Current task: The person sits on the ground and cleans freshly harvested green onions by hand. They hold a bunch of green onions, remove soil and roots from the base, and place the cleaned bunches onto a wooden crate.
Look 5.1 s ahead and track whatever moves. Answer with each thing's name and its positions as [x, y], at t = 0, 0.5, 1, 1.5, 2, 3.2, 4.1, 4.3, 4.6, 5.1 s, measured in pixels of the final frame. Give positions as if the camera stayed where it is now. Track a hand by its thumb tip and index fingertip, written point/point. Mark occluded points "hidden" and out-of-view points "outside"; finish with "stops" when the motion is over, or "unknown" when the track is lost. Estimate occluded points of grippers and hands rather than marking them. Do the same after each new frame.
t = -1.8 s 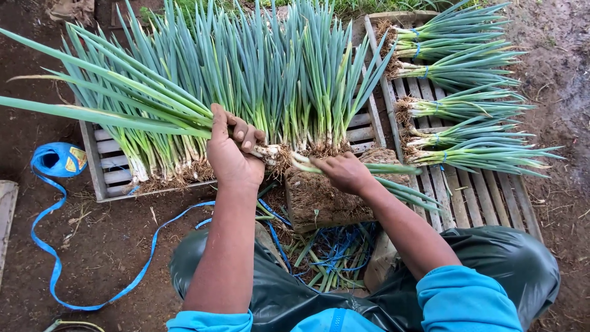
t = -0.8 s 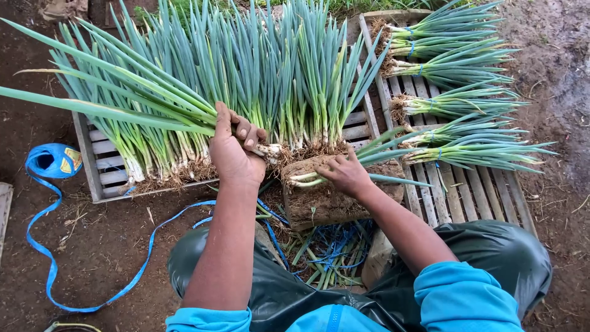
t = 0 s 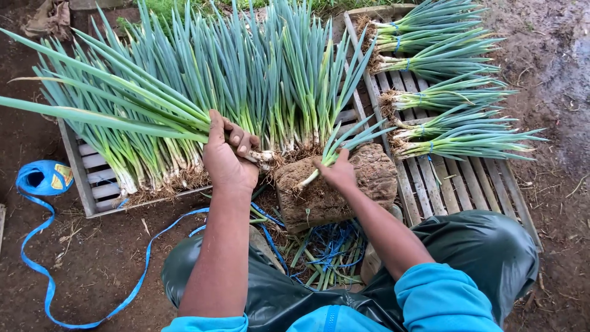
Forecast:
bunch of green onions: [177, 115] [214, 103] [255, 105] [265, 113] [281, 122] [302, 114] [299, 114] [302, 114] [318, 113] [318, 115]
small clump of green onions: [332, 152] [341, 141] [347, 108] [322, 104] [336, 123] hidden hidden hidden hidden hidden
left hand: [211, 111]/[227, 127] [248, 114]/[261, 129] [280, 120]/[297, 137] [275, 129]/[307, 141] [294, 139]/[313, 154] [309, 138]/[313, 142] [326, 144]/[321, 151] [325, 147]/[320, 152] [332, 150]/[331, 157] [336, 155]/[331, 159]
right hand: [314, 163]/[334, 153] [335, 154]/[361, 146] [339, 133]/[348, 116] [332, 120]/[334, 104] [348, 130]/[341, 134] [317, 146]/[325, 122] [322, 134]/[318, 114] [328, 129]/[325, 114] [306, 152]/[316, 136] [304, 156]/[313, 140]

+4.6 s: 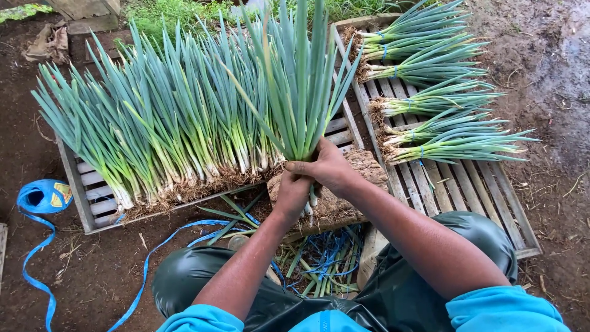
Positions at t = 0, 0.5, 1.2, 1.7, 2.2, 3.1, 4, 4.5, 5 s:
bunch of green onions: [298, 124] [297, 127] [297, 130] [299, 131] [294, 124] [294, 124] [295, 125] [323, 153] [329, 152]
left hand: [313, 159]/[313, 167] [317, 164]/[313, 169] [322, 177]/[318, 174] [326, 176]/[318, 178] [317, 170]/[310, 173] [314, 164]/[311, 177] [308, 162]/[307, 174] [314, 195]/[309, 195] [317, 197]/[313, 196]
right hand: [287, 163]/[297, 147] [285, 167]/[294, 150] [339, 106]/[307, 113] [328, 114]/[304, 122] [308, 127]/[307, 124] [313, 126]/[310, 118] [342, 100]/[353, 69] [353, 118]/[352, 115] [363, 112]/[364, 114]

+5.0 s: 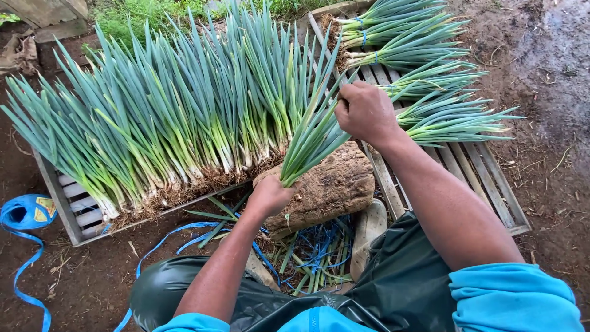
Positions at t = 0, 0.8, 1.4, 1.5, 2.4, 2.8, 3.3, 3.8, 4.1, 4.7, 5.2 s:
bunch of green onions: [310, 146] [310, 154] [313, 144] [310, 146] [190, 126] [192, 127] [196, 124] [206, 125] [169, 120] [177, 118] [170, 118]
left hand: [301, 192]/[298, 191] [292, 200]/[289, 194] [299, 187]/[295, 182] [299, 193]/[292, 191] [224, 134]/[238, 154] [228, 134]/[240, 156] [233, 131]/[244, 155] [241, 133]/[249, 154] [207, 126]/[219, 146] [222, 131]/[232, 150] [212, 136]/[218, 151]
right hand: [341, 102]/[343, 104] [332, 117]/[337, 117] [337, 99]/[340, 94] [374, 65]/[382, 65] [283, 208]/[278, 178] [277, 189]/[282, 190] [275, 193]/[269, 186] [273, 177]/[275, 175] [308, 194]/[304, 188] [268, 170]/[266, 166] [278, 184]/[273, 191]

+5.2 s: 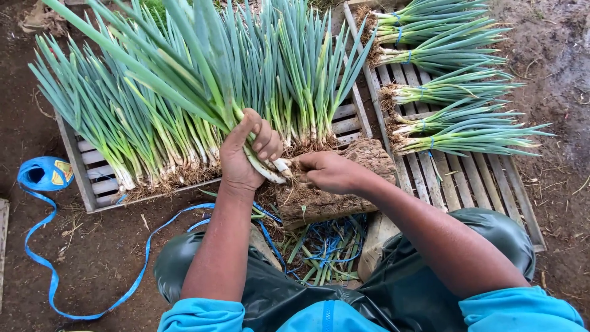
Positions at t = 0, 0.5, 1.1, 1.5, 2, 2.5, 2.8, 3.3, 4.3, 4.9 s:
bunch of green onions: [207, 94] [197, 95] [185, 102] [188, 102] [181, 100] [164, 92] [151, 87] [169, 77] [202, 91] [221, 86]
small clump of green onions: hidden hidden hidden hidden hidden hidden [320, 93] [306, 86] [276, 72] hidden
left hand: [248, 117]/[252, 133] [241, 111]/[248, 127] [224, 108]/[235, 125] [229, 110]/[241, 126] [220, 107]/[228, 125] [210, 99]/[214, 119] [199, 97]/[207, 119] [219, 91]/[227, 111] [242, 105]/[267, 100] [258, 115]/[279, 105]
right hand: [304, 174]/[298, 180] [308, 174]/[302, 173] [312, 161]/[298, 157] [306, 163]/[295, 157] [314, 172]/[311, 161] [286, 206]/[286, 198] [315, 155]/[314, 142] [300, 142]/[306, 132] [301, 149]/[287, 121] [299, 154]/[281, 122]

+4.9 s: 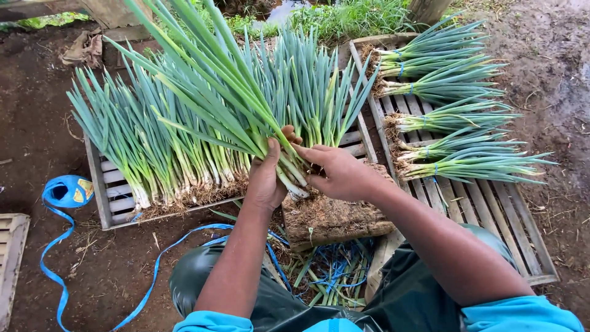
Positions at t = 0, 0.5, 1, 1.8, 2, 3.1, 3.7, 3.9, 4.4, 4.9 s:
bunch of green onions: [242, 115] [251, 120] [243, 126] [196, 133] [192, 134] [186, 137] [183, 142] [137, 149] [169, 143] [168, 138]
left hand: [273, 141]/[291, 132] [298, 152]/[300, 136] [294, 148]/[295, 144] [243, 131]/[253, 148] [244, 129]/[249, 140] [233, 132]/[249, 150] [222, 133]/[240, 150] [172, 136]/[194, 144] [204, 136]/[222, 151] [204, 137]/[223, 151]
right hand: [310, 176]/[293, 147] [306, 170]/[297, 166] [292, 174]/[286, 165] [292, 175]/[296, 165] [301, 173]/[300, 168] [306, 173]/[310, 175] [305, 162]/[306, 168] [329, 150]/[336, 153] [301, 177]/[297, 168] [323, 172]/[323, 172]

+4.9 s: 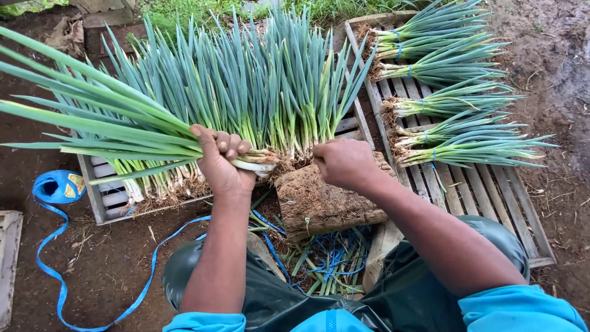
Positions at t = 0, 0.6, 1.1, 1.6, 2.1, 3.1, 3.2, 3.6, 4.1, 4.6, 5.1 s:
bunch of green onions: [152, 131] [171, 122] [159, 127] [182, 122] [192, 116] [215, 117] [213, 118] [215, 120] [212, 118] [217, 118] [237, 119]
left hand: [191, 129]/[212, 143] [223, 130]/[227, 144] [206, 133]/[216, 145] [234, 133]/[236, 147] [239, 137]/[242, 147] [254, 124]/[258, 138] [250, 125]/[259, 142] [255, 122]/[260, 141] [254, 123]/[260, 143] [261, 125]/[263, 145] [281, 133]/[292, 140]
right hand: [318, 161]/[319, 162] [305, 176]/[307, 172] [318, 165]/[321, 164] [306, 174]/[311, 172] [298, 158]/[286, 150] [283, 189]/[284, 164] [281, 196]/[277, 162] [281, 189]/[275, 162] [292, 193]/[274, 163] [287, 187]/[279, 170] [277, 192]/[291, 151]

